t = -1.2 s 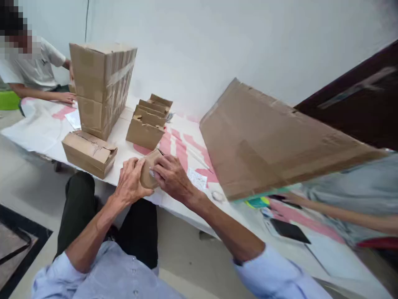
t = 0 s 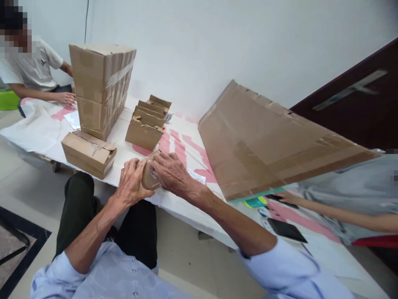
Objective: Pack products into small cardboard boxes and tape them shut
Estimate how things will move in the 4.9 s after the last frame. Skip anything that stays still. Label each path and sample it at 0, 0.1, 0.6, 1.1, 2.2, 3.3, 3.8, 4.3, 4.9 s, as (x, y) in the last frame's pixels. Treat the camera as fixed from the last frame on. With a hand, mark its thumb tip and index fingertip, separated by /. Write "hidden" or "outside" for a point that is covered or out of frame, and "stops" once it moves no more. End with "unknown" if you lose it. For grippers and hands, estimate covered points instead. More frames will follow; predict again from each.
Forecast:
small taped cardboard box: (149, 170) (149, 170) (150, 171) (149, 170) (148, 166) (135, 164) stops
left hand: (151, 193)/(150, 160) (151, 192)/(149, 160) (151, 192)/(150, 160) (150, 192)/(148, 161) (148, 187)/(148, 158) (125, 177)/(118, 159) stops
right hand: (155, 168)/(151, 168) (154, 168)/(151, 169) (154, 168)/(151, 169) (156, 169)/(153, 170) (151, 169)/(149, 173) (200, 188)/(199, 192) (200, 189)/(198, 191) (202, 189)/(201, 192) (201, 192)/(199, 193)

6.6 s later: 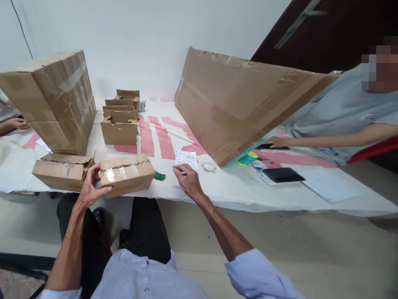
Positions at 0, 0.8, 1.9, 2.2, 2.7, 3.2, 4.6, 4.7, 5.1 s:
green utility knife: (159, 176) (157, 175) (131, 165) (127, 165) (122, 164) hidden (161, 172) stops
left hand: (111, 187)/(100, 166) (108, 181)/(103, 176) (110, 182)/(106, 169) (111, 182)/(107, 169) (110, 183)/(107, 171) (110, 182)/(106, 166) (119, 191)/(111, 168) (119, 191)/(112, 170) (119, 189)/(113, 173)
right hand: (175, 170)/(171, 170) (155, 176)/(155, 175) (133, 167)/(131, 168) (129, 166)/(128, 167) (121, 165)/(128, 167) unknown

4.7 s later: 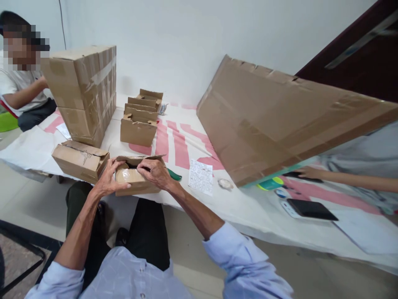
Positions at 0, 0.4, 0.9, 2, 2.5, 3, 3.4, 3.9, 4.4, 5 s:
small taped cardboard box: (138, 176) (140, 177) (141, 176) (143, 177) (144, 177) (145, 176) (145, 176) (145, 176) (143, 171) (138, 165)
crumpled wad of tape: (225, 184) (225, 184) (225, 184) (225, 184) (225, 184) (225, 184) (225, 184) (225, 184) (225, 184) (234, 172)
left hand: (130, 186)/(126, 164) (131, 184)/(127, 168) (131, 184)/(128, 166) (133, 184)/(129, 169) (133, 182)/(130, 169) (134, 183)/(130, 169) (135, 184)/(131, 171) (133, 171)/(130, 173) (131, 165)/(128, 169) (133, 158)/(126, 161)
right hand: (138, 168)/(137, 173) (141, 168)/(136, 172) (142, 169)/(138, 173) (140, 179)/(134, 183) (134, 186)/(129, 190) (139, 177)/(137, 184) (142, 168)/(144, 172) (141, 170)/(144, 174) (138, 180)/(139, 186) (232, 163)/(234, 170)

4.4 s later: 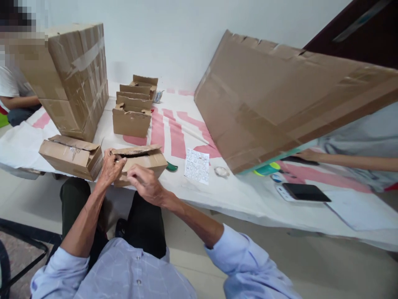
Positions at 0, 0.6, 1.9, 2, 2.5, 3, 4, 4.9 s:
small taped cardboard box: (138, 164) (131, 158) stops
crumpled wad of tape: (221, 172) (233, 159) (237, 162) (233, 168) (228, 211) (219, 232) (206, 251) (205, 258)
left hand: (124, 159)/(121, 163) (125, 152)/(119, 155) (185, 160)/(175, 155) (196, 162)/(184, 158) (224, 189)/(204, 196) (216, 203)/(197, 206) (192, 210)/(191, 200) (193, 224)/(196, 217)
right hand: (130, 175)/(131, 181) (228, 151)/(230, 158) (237, 160)/(237, 160) (231, 165)/(231, 162) (217, 197)/(215, 190) (204, 217)/(201, 210) (205, 231)/(191, 214) (193, 229)/(183, 212)

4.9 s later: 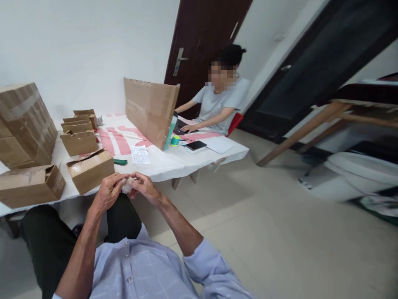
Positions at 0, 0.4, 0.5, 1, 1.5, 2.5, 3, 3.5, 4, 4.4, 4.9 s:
small taped cardboard box: (91, 171) (91, 171) (91, 171) (91, 171) (96, 174) (100, 176) (100, 176) (99, 175) (100, 174) (101, 175) (98, 170)
crumpled wad of tape: (129, 185) (161, 151) (163, 150) (160, 153) (159, 155) (157, 160) stops
left hand: (127, 179)/(133, 179) (123, 181)/(123, 168) (118, 183)/(117, 172) (74, 182)/(69, 177) (78, 182)/(72, 175) unknown
right hand: (129, 182)/(128, 182) (159, 149)/(162, 155) (162, 147)/(164, 153) (161, 152)/(164, 155) (135, 153)/(135, 154) (117, 168)/(117, 169) (115, 181)/(114, 175) (103, 170)/(104, 174) (107, 171)/(101, 171) (100, 177)/(92, 178) (97, 174)/(88, 165)

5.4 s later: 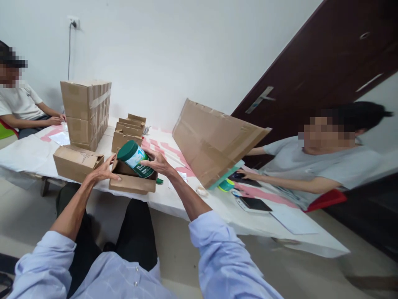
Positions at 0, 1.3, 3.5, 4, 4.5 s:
small taped cardboard box: (132, 178) (133, 175) (148, 180) (146, 165) (122, 147)
green jar with label: (136, 159) (138, 132) (135, 140) (144, 129) (144, 129)
left hand: (122, 178)/(119, 152) (137, 153)/(127, 124) (134, 153)/(124, 142) (123, 166)/(121, 163) (128, 167)/(124, 167)
right hand: (139, 163)/(137, 150) (141, 144)/(137, 137) (165, 172)/(160, 171) (167, 160)/(165, 162) (143, 145)/(141, 142)

